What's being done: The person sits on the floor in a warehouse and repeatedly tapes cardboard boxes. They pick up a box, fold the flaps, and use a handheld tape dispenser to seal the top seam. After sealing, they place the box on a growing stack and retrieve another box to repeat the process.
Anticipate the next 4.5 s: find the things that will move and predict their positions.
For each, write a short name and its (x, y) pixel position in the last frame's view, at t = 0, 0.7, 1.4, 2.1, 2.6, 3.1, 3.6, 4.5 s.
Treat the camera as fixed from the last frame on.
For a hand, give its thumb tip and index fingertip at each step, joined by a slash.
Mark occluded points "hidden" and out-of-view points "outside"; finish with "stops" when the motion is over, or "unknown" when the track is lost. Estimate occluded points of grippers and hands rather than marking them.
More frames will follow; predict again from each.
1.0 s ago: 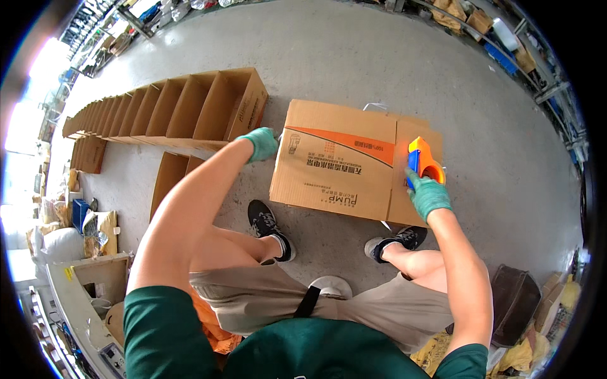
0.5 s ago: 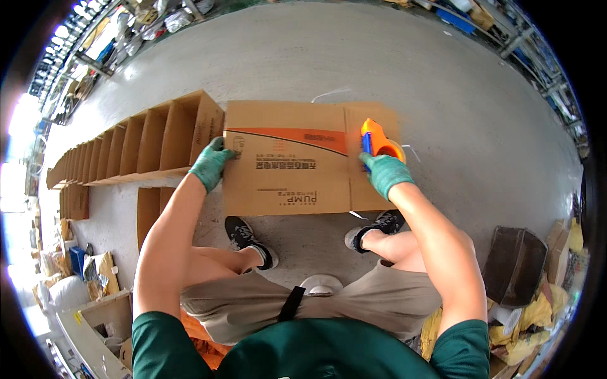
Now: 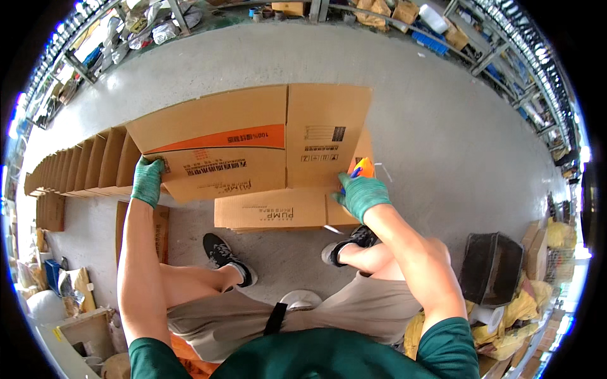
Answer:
brown cardboard box with orange stripe: (258, 140) (249, 152) (268, 146) (269, 158) (269, 159) (271, 158) (270, 157) (245, 161)
blue and orange tape dispenser: (360, 172) (354, 198) (354, 198) (354, 198) (354, 198) (369, 164) (302, 124) (310, 129)
left hand: (161, 162)/(161, 149) (168, 170)/(166, 152) (196, 159)/(203, 140) (202, 142)/(194, 125) (200, 148)/(194, 127) (204, 146)/(198, 125) (208, 146)/(200, 126) (271, 126)/(286, 139)
right hand: (339, 189)/(344, 175) (345, 134)/(340, 122) (340, 124)/(331, 117) (333, 137)/(338, 109) (344, 124)/(344, 112) (353, 175)/(352, 164) (322, 108)/(314, 99) (338, 118)/(325, 103)

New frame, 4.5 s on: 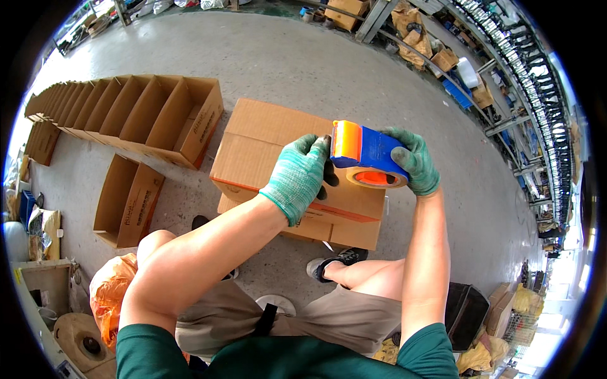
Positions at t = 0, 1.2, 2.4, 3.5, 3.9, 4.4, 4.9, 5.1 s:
brown cardboard box with orange stripe: (289, 161) (296, 169) (307, 164) (307, 165) (306, 163) (276, 112) (148, 170) (157, 212)
blue and orange tape dispenser: (368, 154) (319, 144) (406, 190) hidden hidden (360, 210) stops
left hand: (328, 137)/(336, 154) (247, 121)/(255, 112) (254, 136)/(248, 112) (247, 126)/(241, 109) (243, 122)/(241, 138) (122, 75)/(171, 89) (99, 223)/(105, 215) (126, 252)/(132, 251)
right hand: (392, 153)/(379, 133) (335, 136)/(328, 121) (395, 188)/(392, 174) (261, 171)/(276, 135) (374, 183)/(390, 165) (383, 188)/(387, 155) (353, 164)/(346, 136) (374, 171)/(365, 153)

